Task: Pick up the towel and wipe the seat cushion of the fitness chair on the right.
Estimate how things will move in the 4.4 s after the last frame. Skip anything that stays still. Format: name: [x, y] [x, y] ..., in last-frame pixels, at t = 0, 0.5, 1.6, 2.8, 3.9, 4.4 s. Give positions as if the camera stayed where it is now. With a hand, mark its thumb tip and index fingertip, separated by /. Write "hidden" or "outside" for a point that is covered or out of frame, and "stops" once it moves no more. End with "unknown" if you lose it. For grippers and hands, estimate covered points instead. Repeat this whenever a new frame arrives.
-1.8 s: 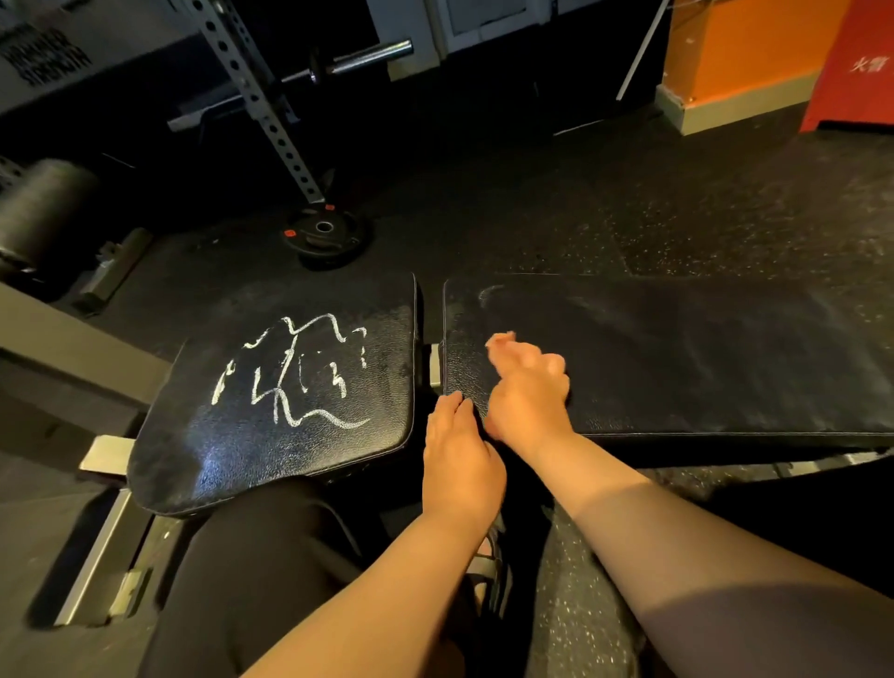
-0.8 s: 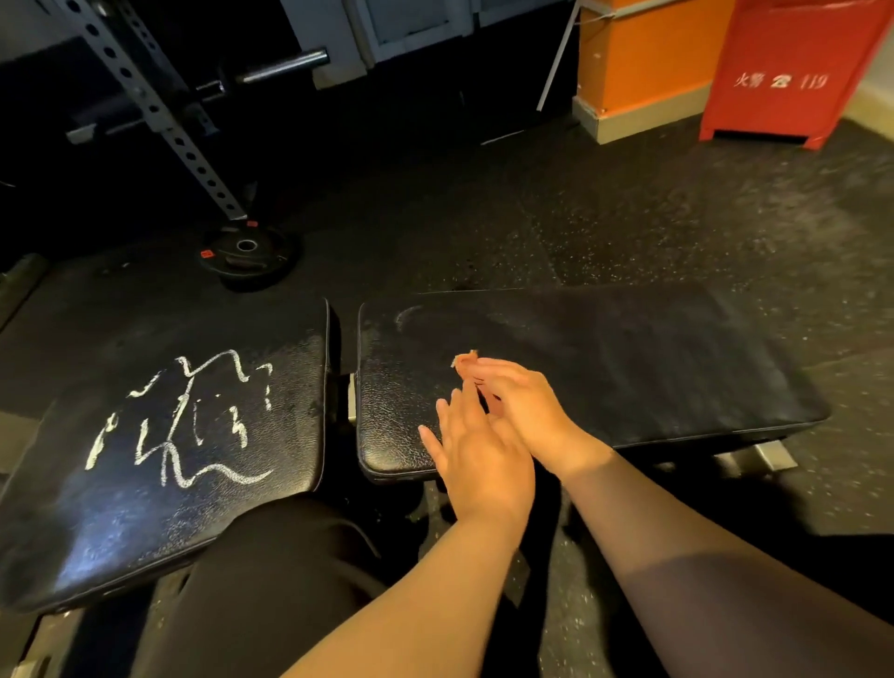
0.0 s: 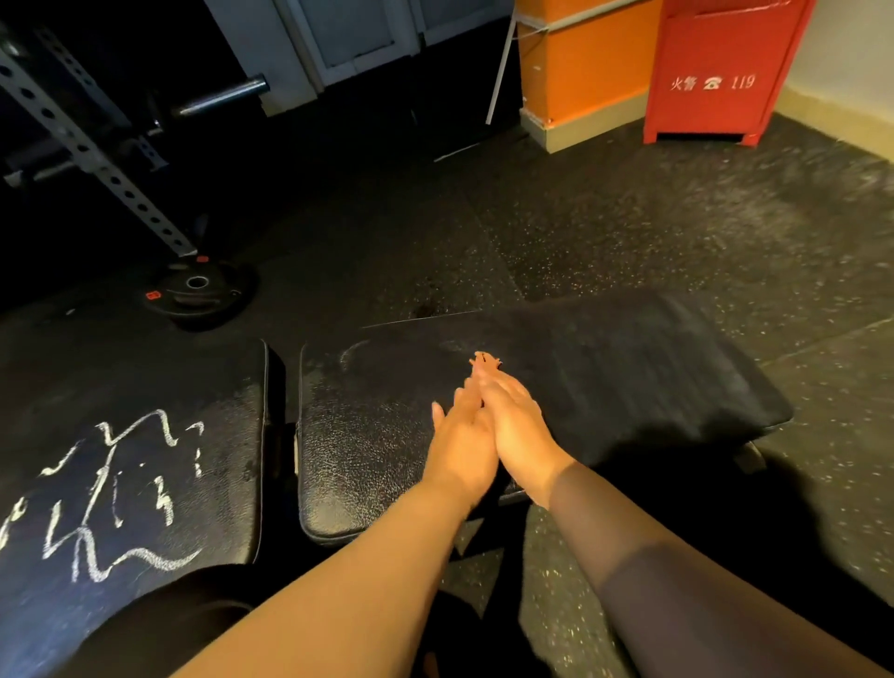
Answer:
small orange-red towel: [485, 365] [489, 383] [507, 387] [497, 430] [491, 426] [526, 416]
left hand: [495, 402]/[496, 365] [423, 394]/[427, 353] [432, 412]/[427, 367] [440, 471]/[433, 417] [445, 454]/[438, 408] [445, 454]/[437, 409]
right hand: [458, 392]/[453, 365] [484, 388]/[479, 363] [498, 405]/[511, 341] [506, 427]/[525, 402] [495, 427]/[500, 391] [528, 406]/[521, 410]

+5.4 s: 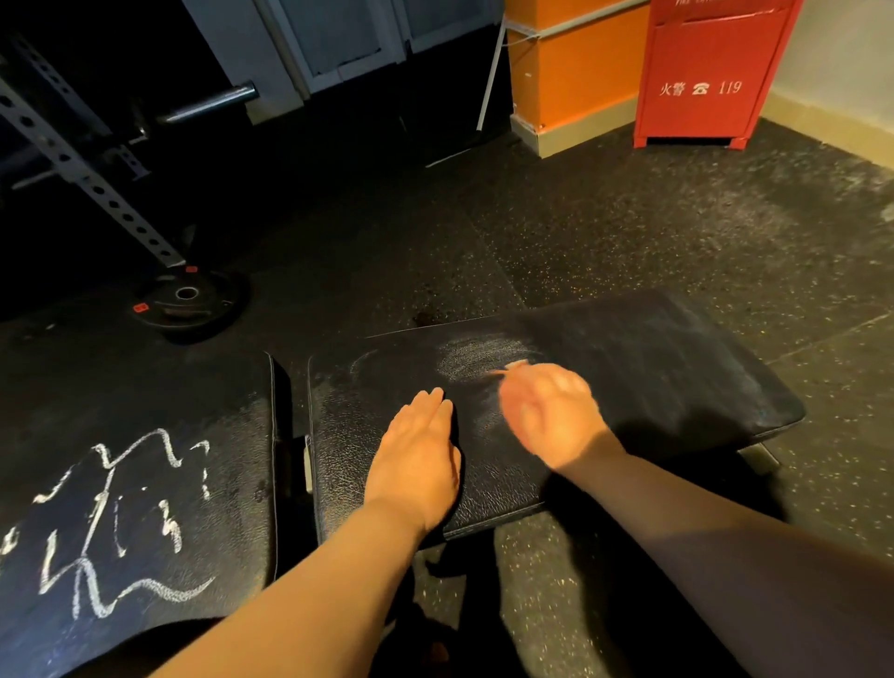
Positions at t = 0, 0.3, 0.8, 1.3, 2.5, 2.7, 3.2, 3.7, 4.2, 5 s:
small orange-red towel: [518, 401] [486, 401] [511, 367] [480, 349] [468, 369] [478, 353] [478, 365] [507, 380] [512, 385] [470, 453]
left hand: [449, 432]/[446, 387] [449, 413]/[442, 375] [450, 407]/[445, 386] [441, 402]/[437, 366] [436, 402]/[431, 377] [437, 402]/[431, 377] [437, 404]/[432, 376] [432, 419]/[429, 418] [453, 422]/[449, 390] [482, 463]/[471, 409]
right hand: [528, 399]/[518, 397] [488, 411]/[470, 391] [515, 367]/[509, 374] [476, 355]/[468, 349] [486, 376]/[463, 385] [484, 361]/[468, 368] [490, 375]/[463, 376] [505, 393]/[506, 394] [527, 394]/[519, 385] [479, 459]/[481, 482]

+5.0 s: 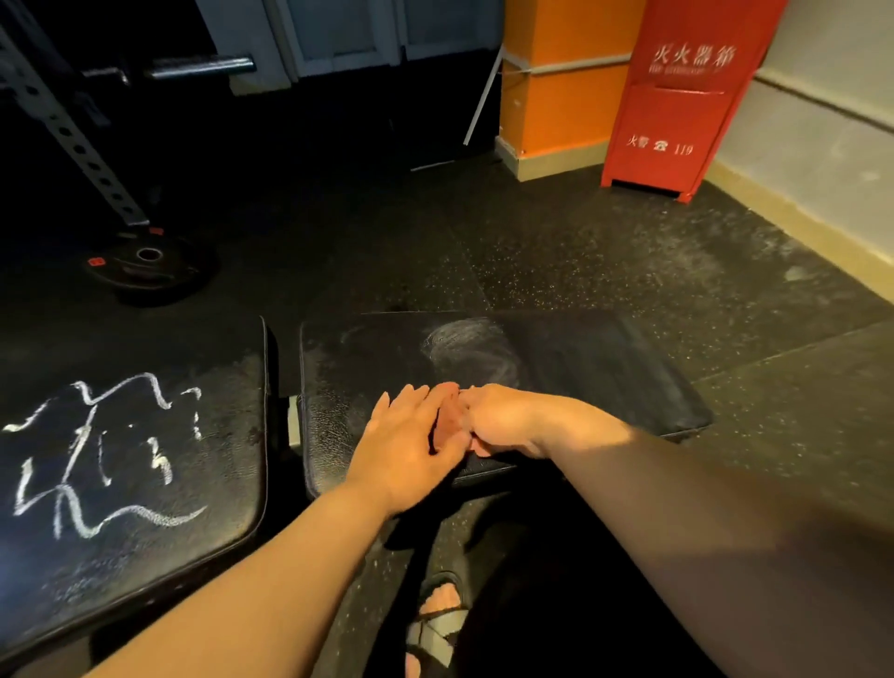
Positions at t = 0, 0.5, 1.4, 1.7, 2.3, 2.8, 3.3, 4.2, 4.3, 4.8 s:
small orange-red towel: [450, 418] [455, 418] [461, 371] [425, 337] [473, 338] [449, 318] [486, 324] [503, 351] [449, 322] [463, 362]
left hand: [461, 425]/[454, 382] [462, 419]/[462, 434] [498, 399]/[498, 397] [447, 366]/[455, 364] [458, 361]/[476, 361] [441, 338]/[452, 335] [488, 350]/[500, 341] [488, 367]/[510, 363] [443, 345]/[461, 341] [459, 395]/[476, 379]
right hand: [457, 423]/[455, 445] [514, 432]/[499, 432] [511, 408]/[508, 380] [511, 401]/[507, 372] [504, 390]/[509, 358] [496, 385]/[509, 353] [496, 386]/[507, 354] [515, 384]/[515, 357] [510, 382]/[519, 354] [498, 416]/[504, 381]

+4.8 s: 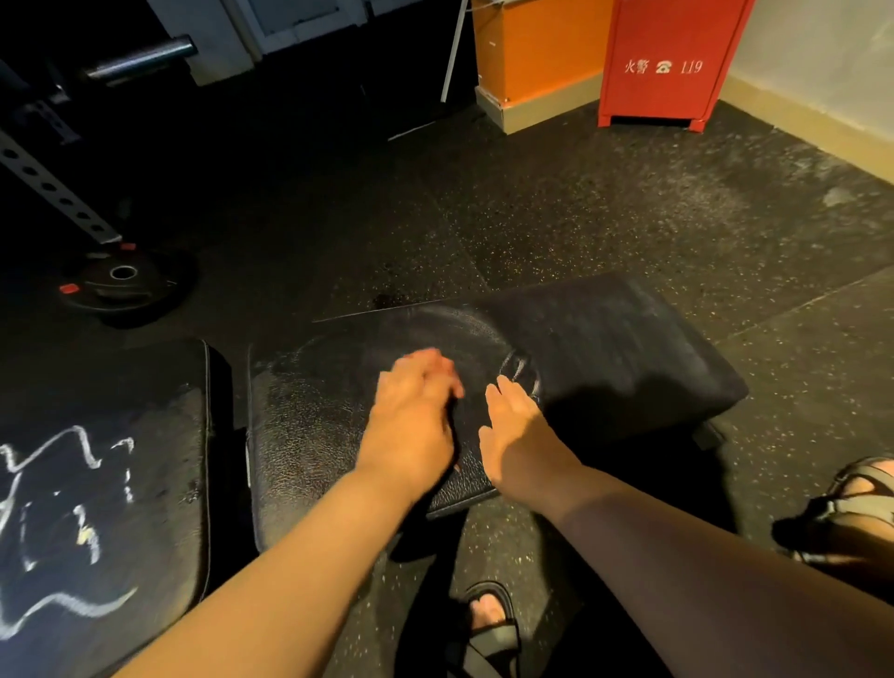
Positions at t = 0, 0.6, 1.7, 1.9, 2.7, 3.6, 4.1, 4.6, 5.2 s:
small orange-red towel: [437, 369] [406, 407] [516, 404] [463, 381] [488, 363] [472, 356] [517, 345] [580, 370] [533, 402]
left hand: [435, 409]/[456, 385] [397, 457]/[416, 416] [514, 455]/[534, 424] [475, 436]/[481, 404] [502, 407]/[498, 374] [478, 424]/[477, 362] [494, 428]/[484, 373] [501, 424]/[494, 378] [514, 413]/[506, 375]
right hand: [485, 428]/[491, 383] [496, 445]/[520, 398] [556, 449]/[539, 395] [559, 445]/[543, 397] [579, 423]/[563, 398] [461, 404]/[459, 392] [543, 383]/[520, 351] [597, 423]/[582, 383] [544, 432]/[550, 423]

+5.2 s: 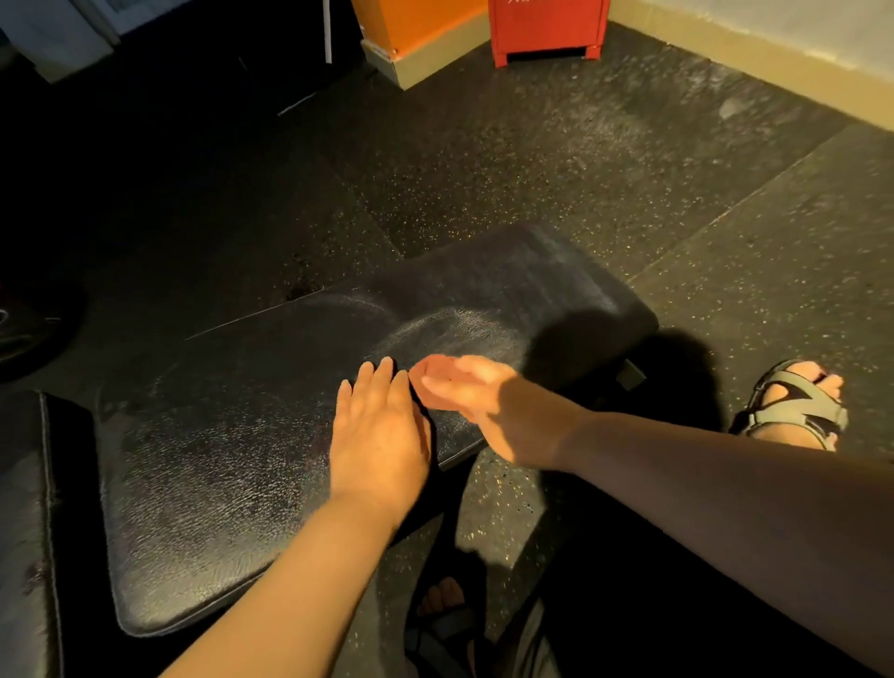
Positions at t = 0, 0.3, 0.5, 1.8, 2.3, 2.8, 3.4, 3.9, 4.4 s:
small orange-red towel: [437, 380] [503, 325] [481, 338] [489, 318] [466, 313] [404, 343] [432, 317] [504, 314] [532, 304]
left hand: [411, 399]/[400, 358] [448, 385]/[441, 337] [453, 383]/[445, 338] [481, 364]/[466, 328] [478, 361]/[463, 323] [408, 409]/[407, 371] [378, 410]/[369, 367] [361, 426]/[339, 383] [376, 421]/[365, 374]
right hand: [452, 410]/[459, 399] [525, 359]/[506, 328] [524, 360]/[497, 338] [530, 342]/[498, 315] [495, 336]/[470, 314] [426, 360]/[407, 338] [442, 355]/[414, 335] [516, 353]/[513, 320] [540, 341]/[539, 318]

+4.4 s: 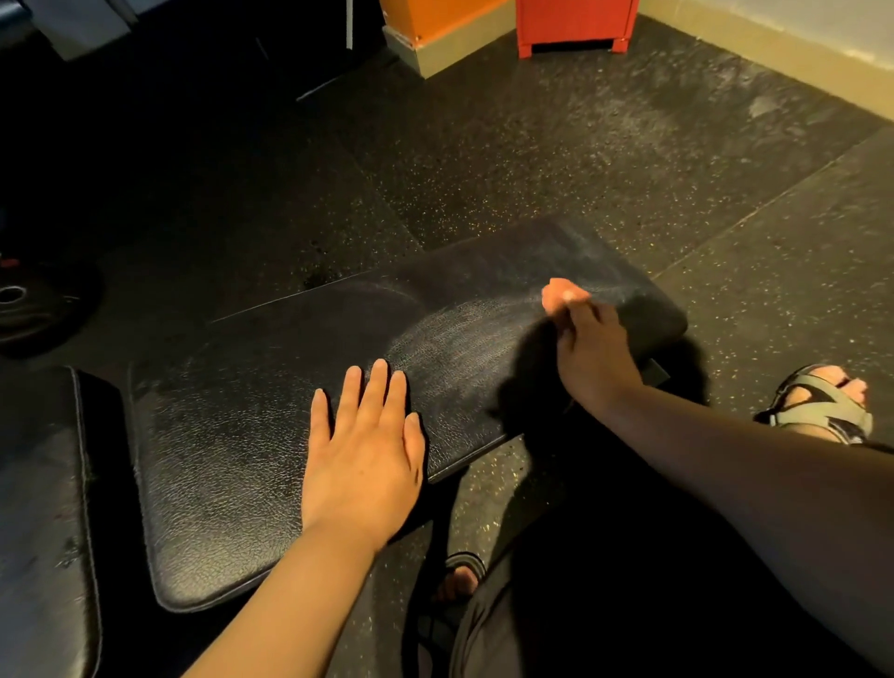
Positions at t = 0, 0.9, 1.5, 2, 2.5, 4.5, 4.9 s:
small orange-red towel: [563, 299] [556, 264] [554, 249] [559, 232] [548, 216] [384, 275] [369, 340]
left hand: [410, 410]/[397, 363] [454, 360]/[433, 319] [477, 335]/[452, 299] [485, 325]/[457, 306] [492, 322]/[466, 303] [349, 378]/[346, 346] [341, 414]/[335, 382]
right hand: [570, 337]/[569, 314] [552, 291]/[551, 275] [531, 289]/[548, 269] [556, 265]/[545, 255] [553, 246]/[537, 225] [398, 300]/[378, 283] [423, 353]/[371, 328]

